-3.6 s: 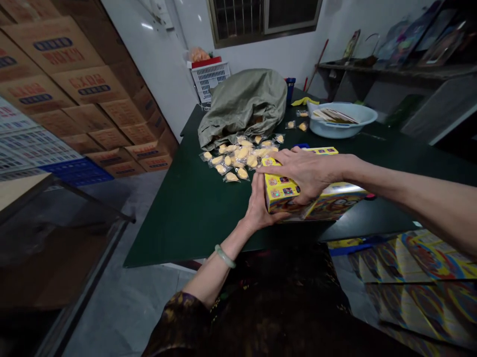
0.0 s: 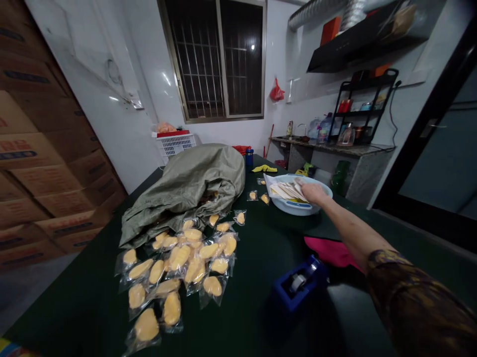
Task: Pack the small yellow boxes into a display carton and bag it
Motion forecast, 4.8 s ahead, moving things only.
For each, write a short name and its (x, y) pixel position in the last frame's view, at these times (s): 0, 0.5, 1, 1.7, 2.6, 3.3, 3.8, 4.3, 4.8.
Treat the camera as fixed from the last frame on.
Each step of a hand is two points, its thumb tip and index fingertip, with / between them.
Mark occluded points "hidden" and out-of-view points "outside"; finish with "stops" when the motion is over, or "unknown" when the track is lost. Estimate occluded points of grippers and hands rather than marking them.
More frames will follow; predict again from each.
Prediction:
small yellow box: hidden (254, 322) outside hidden hidden hidden hidden hidden hidden
right hand: (301, 188)/(305, 188) outside/(246, 342) outside unknown

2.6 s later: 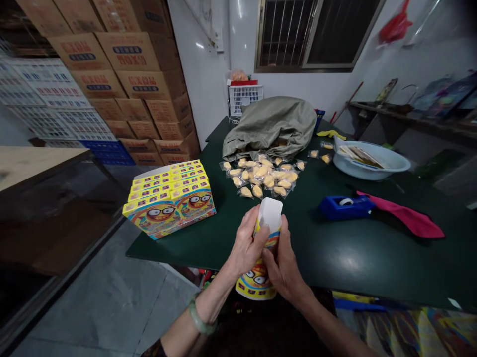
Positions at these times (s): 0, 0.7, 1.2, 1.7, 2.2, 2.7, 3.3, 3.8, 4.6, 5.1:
small yellow box: (262, 253) (266, 228) (266, 220) (262, 241) (260, 278) (263, 290) (261, 290) (259, 296) (260, 216) (253, 220)
left hand: (265, 226)/(266, 205) (260, 211)/(243, 194) (248, 203)/(254, 204) (246, 217)/(239, 209) (246, 254)/(247, 257) (255, 254)/(255, 259) (263, 285)/(248, 262) unknown
right hand: (265, 245)/(282, 216) (284, 220)/(282, 204) (289, 214)/(278, 209) (281, 219)/(271, 209) (275, 251)/(276, 253) (285, 267)/(273, 256) (278, 278)/(270, 268) (276, 270)/(274, 272) (271, 228)/(270, 215) (269, 226)/(272, 209)

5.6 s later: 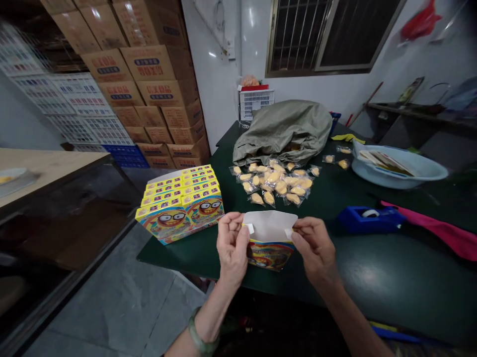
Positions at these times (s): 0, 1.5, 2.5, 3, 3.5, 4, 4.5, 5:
small yellow box: (269, 244) (262, 250) (261, 251) (264, 252) (256, 254) (251, 253) (253, 246) (263, 238)
left hand: (245, 227)/(242, 217) (251, 240)/(257, 239) (249, 247)/(252, 252) (246, 259)/(255, 258) (248, 266)/(254, 252) (248, 259)/(249, 245) (247, 250)/(246, 248) (261, 241)/(265, 236)
right hand: (293, 234)/(293, 225) (282, 243)/(278, 239) (281, 241)/(274, 242) (282, 253)/(271, 250) (269, 252)/(258, 253) (261, 251)/(254, 244) (261, 246)/(254, 240) (280, 235)/(276, 226)

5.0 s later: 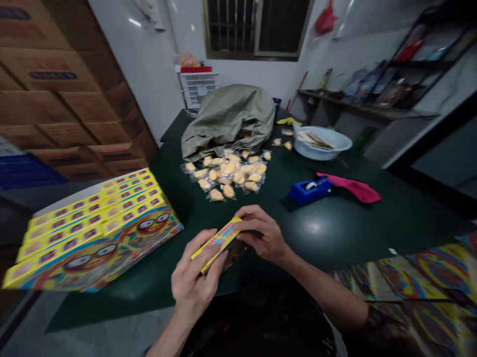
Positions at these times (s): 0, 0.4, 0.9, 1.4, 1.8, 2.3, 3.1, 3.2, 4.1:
small yellow box: (222, 248) (223, 242) (227, 244) (228, 242) stops
blue tape dispenser: (310, 190) (310, 190) (307, 190) (300, 189) (300, 189) (300, 189) (314, 195) (326, 201) (334, 209)
pink cloth: (353, 187) (353, 187) (353, 187) (357, 203) (360, 200) (304, 150) (294, 155) stops
left hand: (221, 250)/(223, 245) (220, 246)/(221, 243) (222, 249)/(223, 243) (223, 244)/(221, 240) (223, 245)/(221, 239) (219, 242)/(220, 235) (226, 242)/(222, 239) (225, 241)/(222, 238) (228, 245)/(221, 238)
right hand: (240, 238)/(233, 231) (325, 188)/(323, 189) (329, 192)/(316, 178) (315, 210)/(320, 193) (347, 185)/(344, 189) (305, 142)/(307, 136) (318, 210)/(335, 199) (329, 217)/(347, 207) (349, 213)/(354, 212)

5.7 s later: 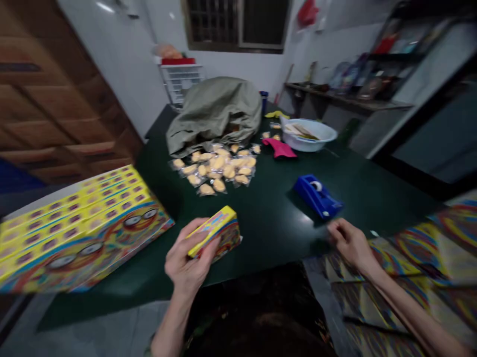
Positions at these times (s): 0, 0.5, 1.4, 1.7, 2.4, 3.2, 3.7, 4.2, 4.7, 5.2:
small yellow box: (217, 234) (213, 244) (214, 245) (213, 243) (215, 236) (224, 239) (190, 244) (186, 243) (184, 226) (198, 235)
handful of wrapped yellow snacks: hidden hidden hidden hidden hidden (218, 170) (218, 170) (218, 172) (226, 163) (218, 203)
left hand: (215, 240)/(207, 236) (216, 245)/(202, 240) (218, 249)/(205, 245) (212, 249)/(215, 234) (209, 236)/(206, 225) (236, 260)/(201, 219) (201, 260)/(164, 231) (195, 255)/(157, 226) (194, 245)/(165, 214) (211, 249)/(189, 217)
right hand: (323, 225)/(328, 230) (224, 247)/(239, 203) (210, 238)/(230, 211) (212, 243)/(225, 213) (223, 247)/(230, 231) (240, 207)/(250, 224) (209, 189)/(206, 167) (206, 189)/(209, 174) (222, 161)/(221, 169) (215, 209)/(223, 208)

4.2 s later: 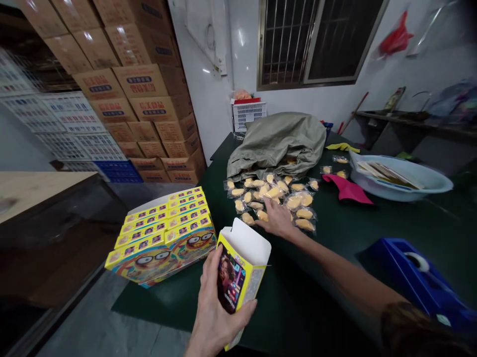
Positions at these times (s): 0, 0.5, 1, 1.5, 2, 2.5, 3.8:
small yellow box: (239, 278) (240, 257) (253, 275) (239, 294) (224, 300) (222, 287) (220, 292)
handful of wrapped yellow snacks: (273, 203) (289, 201) (278, 246) (254, 264) hidden hidden hidden
handful of wrapped yellow snacks: hidden hidden hidden hidden (242, 207) hidden (227, 272)
wrapped yellow snack: hidden hidden hidden hidden hidden (230, 203) (242, 201)
left hand: (244, 295)/(219, 249) (244, 281)/(227, 240) (262, 297)/(250, 254) (253, 317)/(230, 271) (228, 317)/(206, 280) (227, 309)/(205, 269) (224, 311)/(201, 275)
right hand: (259, 219)/(264, 203) (288, 200)/(283, 206) (276, 254)/(283, 253) (257, 268)/(253, 268) (238, 219)/(240, 199) unknown

